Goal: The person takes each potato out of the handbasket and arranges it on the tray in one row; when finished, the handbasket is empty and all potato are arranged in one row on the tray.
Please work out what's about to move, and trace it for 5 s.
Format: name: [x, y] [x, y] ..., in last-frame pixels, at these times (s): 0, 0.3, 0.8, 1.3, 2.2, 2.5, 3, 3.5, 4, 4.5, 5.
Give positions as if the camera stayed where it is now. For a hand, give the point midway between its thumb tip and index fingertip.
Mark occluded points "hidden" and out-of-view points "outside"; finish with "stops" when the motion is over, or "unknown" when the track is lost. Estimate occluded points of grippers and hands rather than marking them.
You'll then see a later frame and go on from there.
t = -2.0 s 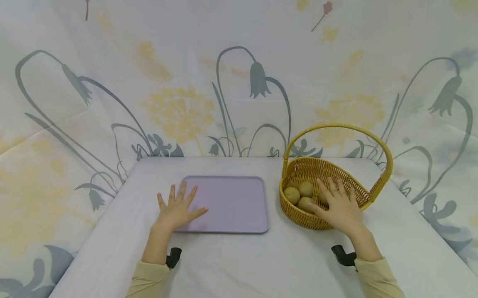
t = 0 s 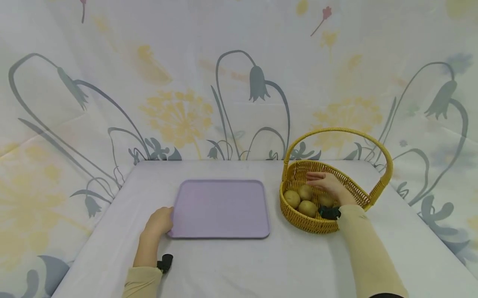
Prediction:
yellow-brown potato: [305, 192] [305, 192] [305, 192] [305, 192] [281, 180] [260, 181] [226, 184] [207, 187] [193, 190] stops
right hand: [309, 178] [306, 185] [303, 189] [302, 189] [280, 177] [260, 178] [227, 181] [208, 184] [194, 187] [192, 188] [194, 185]

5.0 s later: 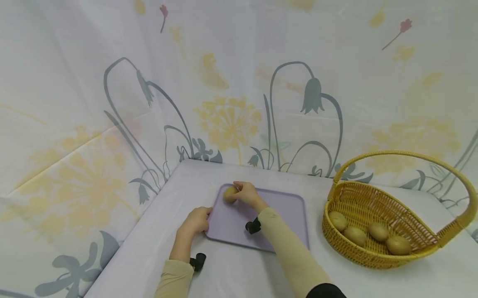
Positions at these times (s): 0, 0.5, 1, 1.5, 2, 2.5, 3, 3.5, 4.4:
yellow-brown potato: [378, 231] [378, 231] [378, 231] [378, 231] [378, 231] [378, 231] [378, 231] [379, 229] [371, 211]
right hand: [234, 189] [259, 181] [322, 188] [362, 189] [383, 183] [377, 190] [372, 209] [373, 222] [368, 204]

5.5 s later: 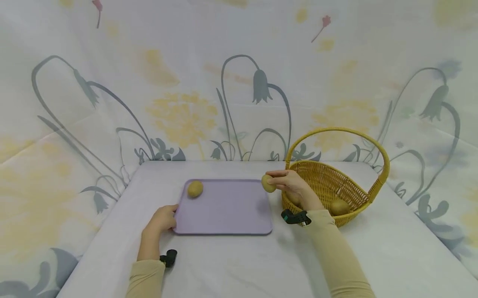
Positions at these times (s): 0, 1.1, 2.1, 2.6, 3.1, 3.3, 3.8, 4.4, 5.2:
yellow-brown potato: [269, 183] [214, 191] [210, 190] stops
right hand: [270, 177] [215, 184] [212, 183] [221, 175] [255, 172] [274, 172] [310, 167] [309, 168] [294, 189]

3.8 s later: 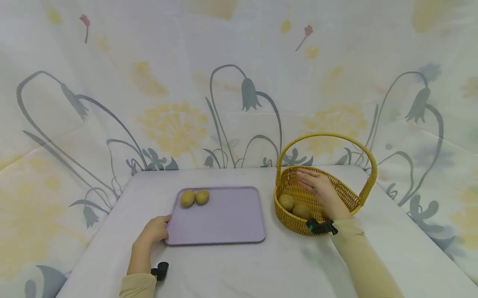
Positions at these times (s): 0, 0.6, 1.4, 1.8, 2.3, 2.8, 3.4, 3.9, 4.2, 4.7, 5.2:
yellow-brown potato: [286, 202] [286, 202] [286, 202] [286, 203] [287, 201] [285, 192] [252, 192] [225, 195] [222, 197] stops
right hand: [300, 171] [300, 172] [287, 194] [287, 199] [287, 199] [289, 189] [256, 187] [230, 192] [226, 193] stops

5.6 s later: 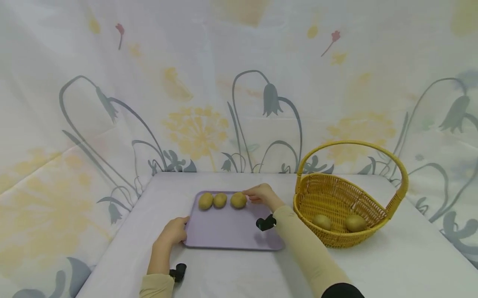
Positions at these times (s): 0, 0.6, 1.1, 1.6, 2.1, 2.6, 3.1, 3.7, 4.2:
yellow-brown potato: [322, 222] [322, 222] [322, 222] [322, 222] [322, 222] [322, 221] [314, 203] [284, 197] [257, 197]
right hand: [248, 191] [287, 187] [318, 186] [322, 203] [319, 214] [317, 220] [317, 199] [287, 191] [259, 194]

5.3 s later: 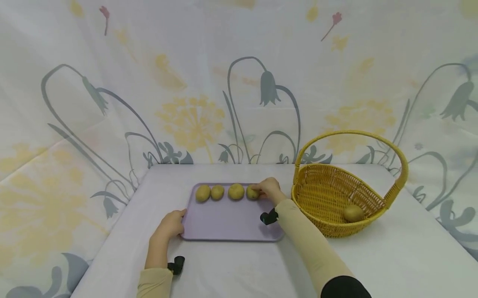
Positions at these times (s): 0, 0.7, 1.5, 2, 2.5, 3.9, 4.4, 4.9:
yellow-brown potato: [353, 214] [353, 214] [353, 214] [353, 214] [353, 214] [346, 212] [333, 193] [304, 189]
right hand: [258, 187] [265, 180] [320, 176] [337, 179] [347, 186] [346, 206] [335, 190] [306, 185]

